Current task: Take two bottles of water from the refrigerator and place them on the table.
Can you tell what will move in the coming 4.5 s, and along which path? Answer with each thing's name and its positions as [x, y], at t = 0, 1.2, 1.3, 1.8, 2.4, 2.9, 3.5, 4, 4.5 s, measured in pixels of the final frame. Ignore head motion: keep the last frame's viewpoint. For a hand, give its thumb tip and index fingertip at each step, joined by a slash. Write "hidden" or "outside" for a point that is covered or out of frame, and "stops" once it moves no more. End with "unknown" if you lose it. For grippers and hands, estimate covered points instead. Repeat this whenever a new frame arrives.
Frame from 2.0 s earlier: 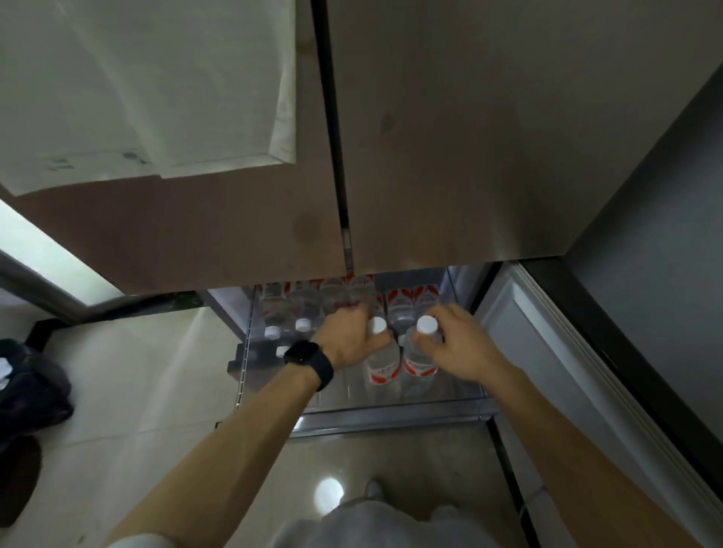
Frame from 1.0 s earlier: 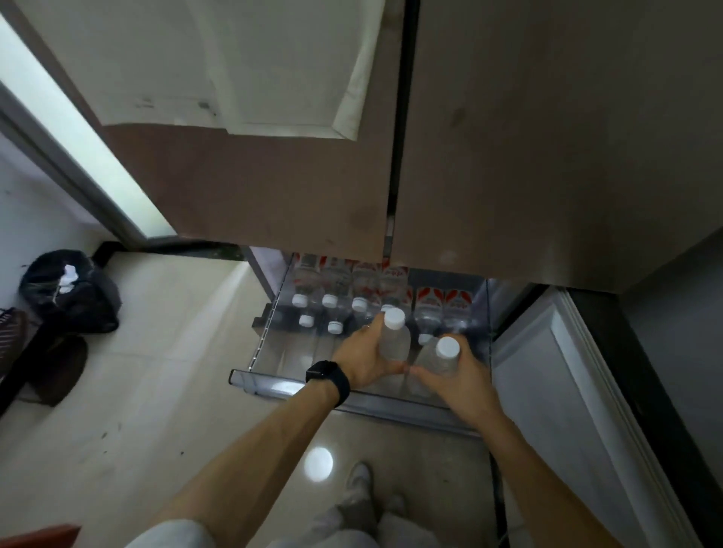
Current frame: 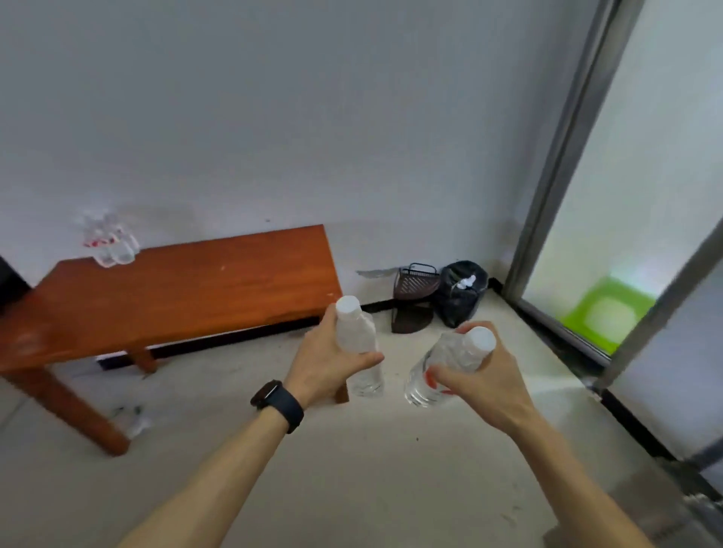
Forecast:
clear water bottle with red label: [358, 345] [82, 271] [76, 270] [69, 252] [83, 238] [92, 247] stops
clear water bottle with red label: [444, 367] [142, 252] [133, 252] [116, 244] [103, 232] [115, 240] [109, 238] stops
left hand: [384, 353]/[357, 314] [100, 268]/[80, 260] [93, 267]/[76, 259] [85, 251]/[71, 248] [95, 239]/[86, 234] [97, 250]/[96, 247] [99, 247]/[98, 240] [97, 246]/[97, 239] [85, 262]/[92, 263]
right hand: [435, 374]/[459, 344] [138, 256]/[140, 245] [130, 256]/[132, 246] [110, 248]/[121, 239] [96, 237]/[106, 228] [103, 247]/[124, 236] [99, 245]/[118, 234] [98, 247]/[116, 234] [102, 252]/[114, 248]

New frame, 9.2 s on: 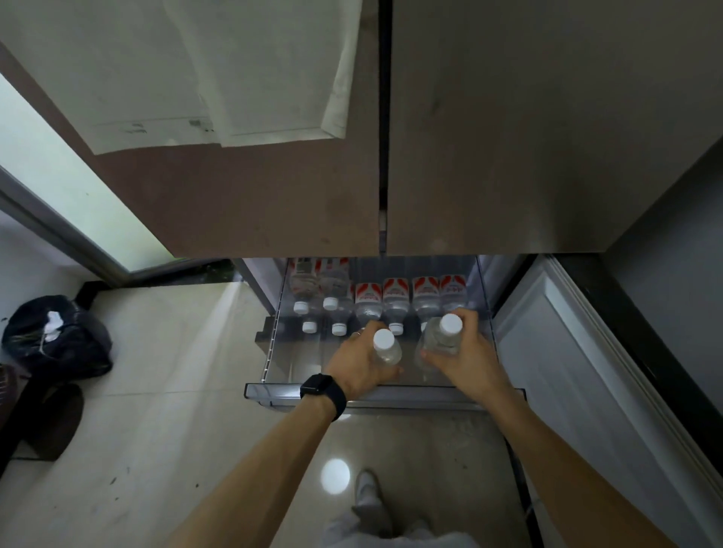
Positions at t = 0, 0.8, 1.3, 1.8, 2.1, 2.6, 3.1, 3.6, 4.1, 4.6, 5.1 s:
clear water bottle with red label: [386, 349] [275, 348] outside hidden hidden hidden hidden hidden hidden hidden hidden
clear water bottle with red label: [441, 339] [392, 320] outside hidden hidden hidden hidden hidden hidden hidden hidden
left hand: [401, 370]/[386, 335] [305, 359]/[256, 329] outside unknown
right hand: [421, 357]/[448, 319] [376, 364]/[394, 307] outside unknown

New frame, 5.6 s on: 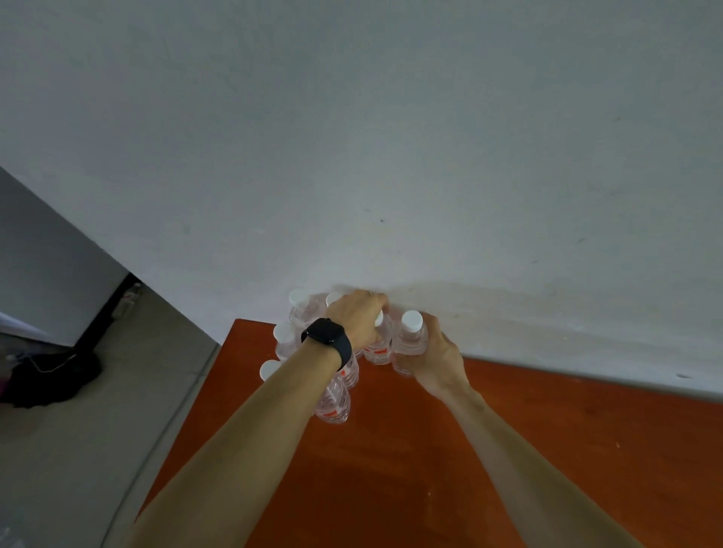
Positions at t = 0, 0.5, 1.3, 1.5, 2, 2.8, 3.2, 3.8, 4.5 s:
left hand: [376, 325]/[383, 303] [395, 342]/[405, 323] outside unknown
right hand: [391, 356]/[417, 312] [431, 403]/[448, 367] unknown

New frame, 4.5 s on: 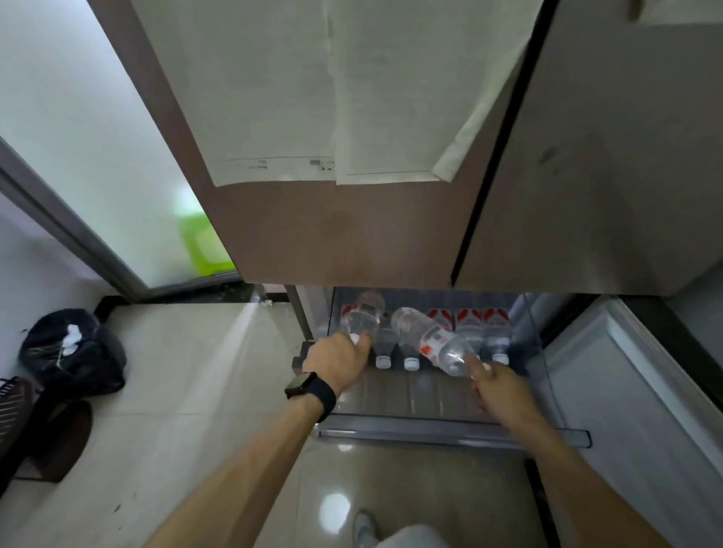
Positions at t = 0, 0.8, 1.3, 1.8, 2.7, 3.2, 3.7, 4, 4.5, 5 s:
clear water bottle with red label: [361, 318] [410, 376] [422, 373] [401, 371] hidden hidden hidden hidden hidden hidden
clear water bottle with red label: [432, 341] [472, 369] [468, 359] [481, 375] outside hidden hidden hidden hidden hidden
left hand: [363, 329]/[346, 346] [425, 364]/[407, 353] [436, 396]/[420, 352] [425, 379]/[392, 345] unknown
right hand: [467, 350]/[469, 380] [474, 374]/[490, 351] [446, 363]/[481, 341] [466, 389]/[485, 354] unknown

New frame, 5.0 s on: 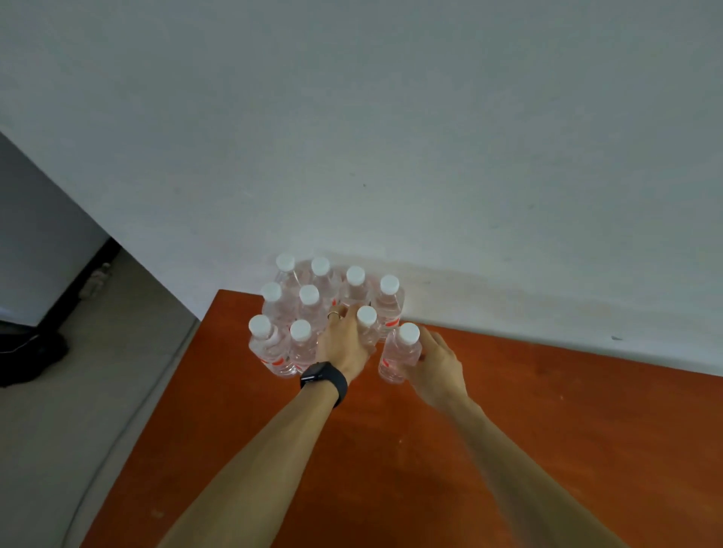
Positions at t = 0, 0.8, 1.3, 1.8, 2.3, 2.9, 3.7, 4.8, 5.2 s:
clear water bottle with red label: [367, 327] [350, 312] [342, 307] [344, 307] [350, 329] [360, 362] hidden hidden hidden
clear water bottle with red label: [400, 353] [382, 328] [381, 330] [380, 326] [382, 330] [382, 330] hidden hidden hidden
left hand: [371, 344]/[366, 310] [350, 335]/[337, 293] [354, 329]/[351, 283] [351, 330]/[349, 285] [352, 332]/[359, 281] [550, 509]/[576, 486] unknown
right hand: [398, 358]/[405, 326] [371, 338]/[396, 301] [375, 352]/[393, 330] [377, 353]/[393, 326] [394, 358]/[409, 330] outside unknown

